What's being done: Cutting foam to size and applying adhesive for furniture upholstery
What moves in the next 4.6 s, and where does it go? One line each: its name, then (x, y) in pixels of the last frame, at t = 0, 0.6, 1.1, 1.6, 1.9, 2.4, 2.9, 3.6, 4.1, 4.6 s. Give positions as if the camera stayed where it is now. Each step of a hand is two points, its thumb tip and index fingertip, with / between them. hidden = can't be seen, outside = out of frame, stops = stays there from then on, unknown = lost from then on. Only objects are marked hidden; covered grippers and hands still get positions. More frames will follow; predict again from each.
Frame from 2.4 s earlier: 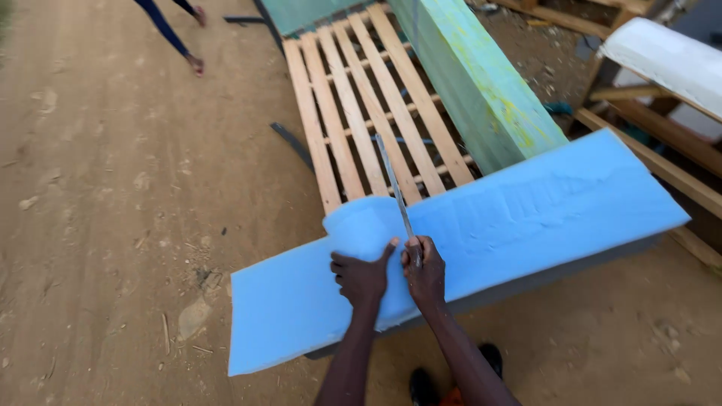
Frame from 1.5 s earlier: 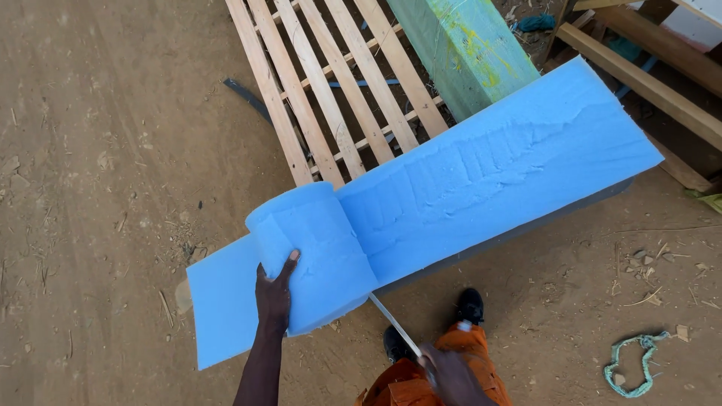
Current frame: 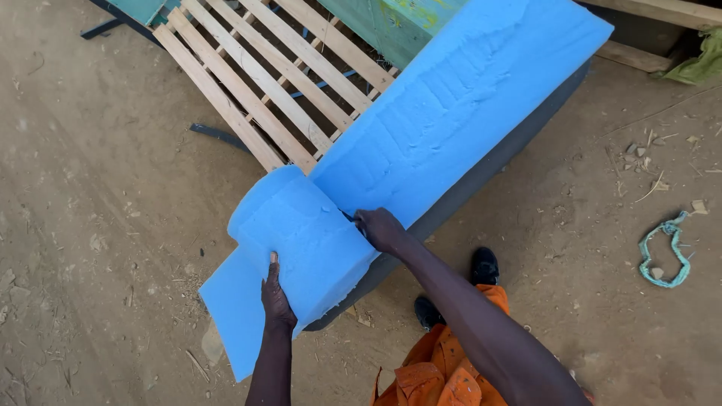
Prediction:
long thin metal blade: (350, 218) (361, 203) (394, 302) (486, 113) (340, 136) (348, 144) (371, 195) (427, 307) (375, 248) (400, 261)
blue foam sheet: (300, 246) (298, 247) (301, 238) (320, 233) (330, 228) (331, 223) (314, 228) (292, 239) (295, 244) (288, 244)
blue foam sheet: (440, 118) (429, 127) (410, 136) (387, 162) (416, 154) (458, 127) (474, 100) (455, 113) (452, 143) (450, 135)
left hand: (274, 249)/(262, 273) (271, 256)/(263, 264) (268, 256)/(276, 246) (282, 251)/(294, 232) (299, 235)/(300, 230) (354, 194)/(277, 228) (304, 214)/(258, 235) (269, 245)/(260, 240) (269, 256)/(262, 247) (260, 252)/(251, 256)
right hand: (360, 228)/(357, 227) (396, 245)/(397, 250) (409, 320)/(423, 332) (488, 173)/(495, 186) (382, 170)/(388, 168) (377, 185)/(380, 188) (399, 224)/(396, 233) (457, 344)/(451, 346) (371, 258)/(370, 258) (425, 313)/(423, 313)

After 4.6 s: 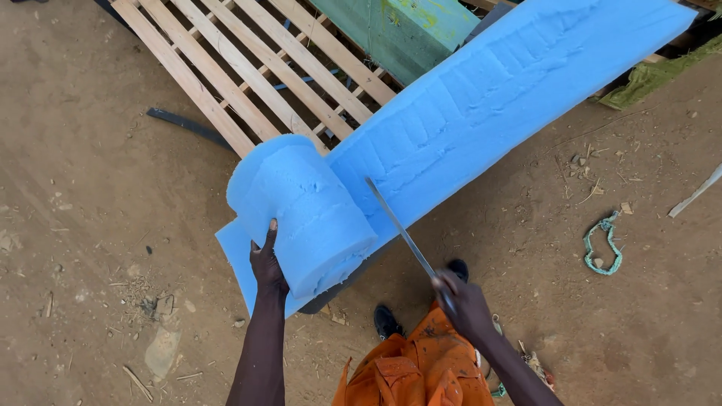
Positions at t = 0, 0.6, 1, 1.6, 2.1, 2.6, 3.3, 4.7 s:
long thin metal blade: (406, 237) (416, 171) (424, 119) (304, 126) (359, 168) (371, 239) (318, 194) (374, 332)
blue foam sheet: (300, 214) (303, 220) (328, 225) (307, 215) (306, 229) (300, 235) (281, 250) (247, 266)
blue foam sheet: (468, 113) (471, 89) (405, 173) (418, 153) (512, 97) (501, 126) (510, 118) (461, 130)
left hand: (277, 216)/(254, 228) (273, 231)/(265, 224) (298, 226)/(273, 224) (285, 210)/(269, 226) (318, 212)/(269, 241) (299, 225)/(257, 248) (255, 259)/(247, 246) (204, 292)/(211, 278)

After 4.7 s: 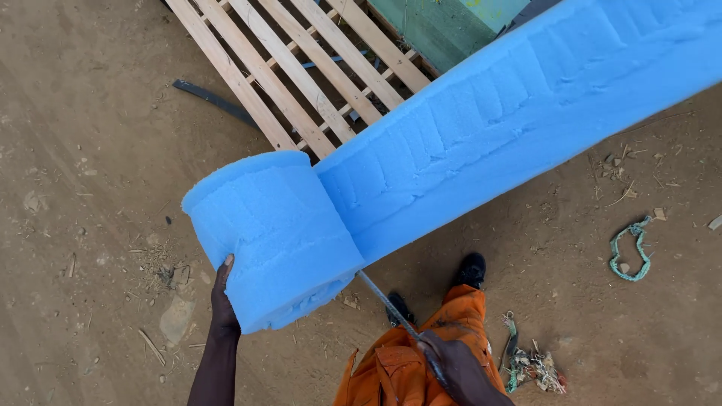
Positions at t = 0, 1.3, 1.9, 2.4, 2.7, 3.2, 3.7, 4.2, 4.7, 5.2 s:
long thin metal blade: (395, 314) (450, 148) (297, 124) (360, 172) (345, 179) (395, 258) (359, 251) (375, 242) (376, 293) (462, 263)
blue foam sheet: (272, 239) (315, 213) (309, 209) (304, 228) (302, 230) (294, 236) (287, 239) (277, 246) (270, 253) (266, 262)
blue foam sheet: (502, 113) (445, 89) (494, 105) (536, 69) (547, 69) (550, 61) (527, 84) (492, 90) (470, 82) (484, 64)
left hand: (230, 260)/(236, 248) (283, 228)/(278, 215) (312, 195)/(243, 207) (321, 209)/(234, 211) (297, 219)/(217, 215) (273, 233)/(214, 227) (264, 238)/(217, 227) (244, 252)/(215, 236) (235, 261)/(210, 246) (229, 270)/(204, 252)
right hand: (420, 341)/(419, 346) (444, 203)/(439, 219) (332, 184)/(337, 188) (386, 203)/(389, 215) (363, 201)/(372, 210) (426, 305)/(425, 313) (367, 255)/(369, 258) (406, 287)/(411, 297) (379, 302)/(390, 317) (520, 318)/(519, 330)

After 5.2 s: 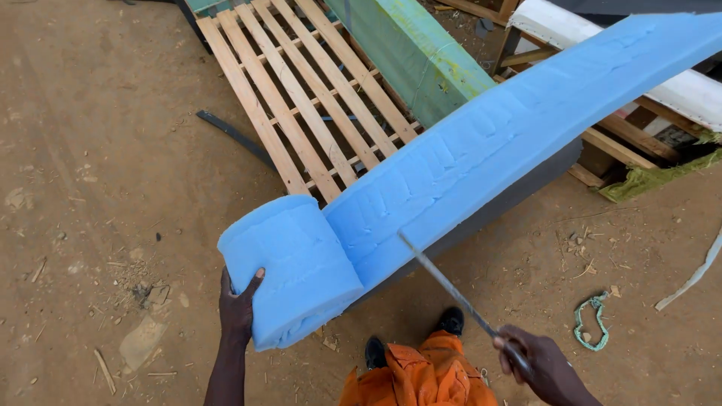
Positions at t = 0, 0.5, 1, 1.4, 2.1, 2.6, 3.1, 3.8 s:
long thin metal blade: (455, 293) (333, 251) (409, 311) (388, 221) (385, 214) (342, 232) (347, 245) (406, 221)
blue foam sheet: (290, 271) (271, 279) (282, 286) (275, 302) (269, 317) (260, 309) (234, 166) (421, 56)
blue foam sheet: (496, 141) (450, 154) (426, 126) (404, 132) (387, 144) (368, 139) (477, 69) (477, 69)
left hand: (262, 271)/(235, 256) (241, 287)/(217, 271) (240, 291)/(218, 281) (225, 325)/(185, 316) (219, 350)/(161, 345) (219, 335)/(135, 331) (325, 133)/(329, 90) (500, 56)/(523, 60)
right hand: (500, 344)/(500, 355) (343, 266)/(350, 274) (443, 342)/(447, 336) (396, 262)/(392, 264) (387, 251)/(390, 249) (374, 263)/(372, 271) (357, 259)/(355, 267) (423, 252)/(425, 263)

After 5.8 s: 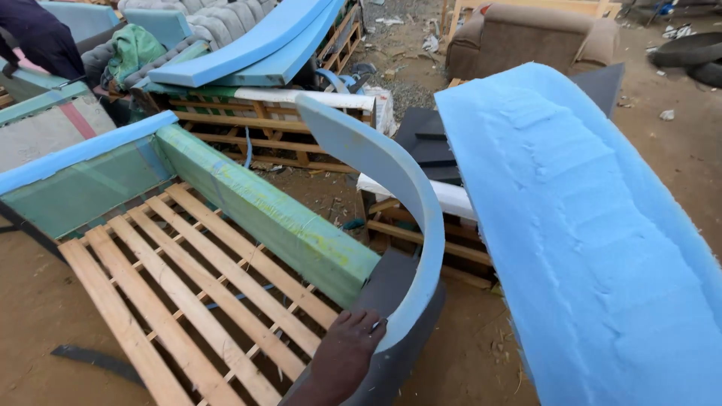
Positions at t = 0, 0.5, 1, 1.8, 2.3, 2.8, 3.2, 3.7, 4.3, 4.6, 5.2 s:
long thin metal blade: hidden hidden hidden (519, 151) (470, 177) (419, 205) (374, 193) (302, 332) (300, 345) stops
blue foam sheet: (406, 192) (479, 170) (483, 122) (433, 169) stops
blue foam sheet: hidden hidden (588, 93) (479, 137) (447, 118) stops
plastic bottle of yellow glue: hidden hidden hidden hidden (314, 370) (314, 370) (314, 370) (314, 370) (315, 369) (294, 321) (365, 183)
left hand: (370, 336)/(379, 322) (454, 227)/(454, 208) (486, 175)/(478, 181) unknown

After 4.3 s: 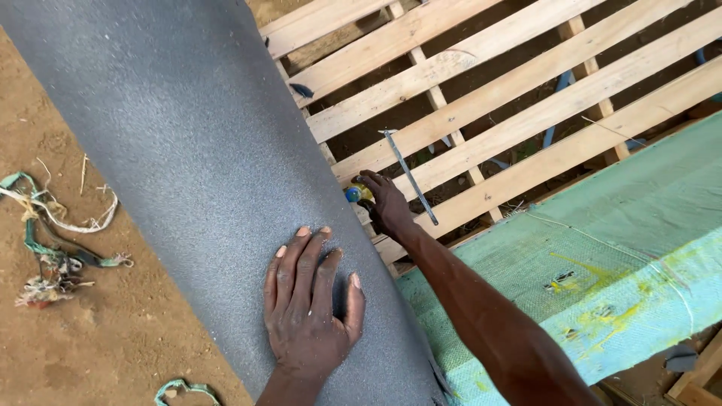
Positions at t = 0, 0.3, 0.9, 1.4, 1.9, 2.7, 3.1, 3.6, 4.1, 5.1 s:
plastic bottle of yellow glue: (360, 193) (437, 198) outside outside outside hidden hidden hidden hidden outside
left hand: (351, 273)/(343, 255) (347, 273)/(338, 253) outside outside outside outside outside outside outside outside
right hand: (355, 198)/(354, 177) (454, 198)/(456, 181) outside outside outside unknown

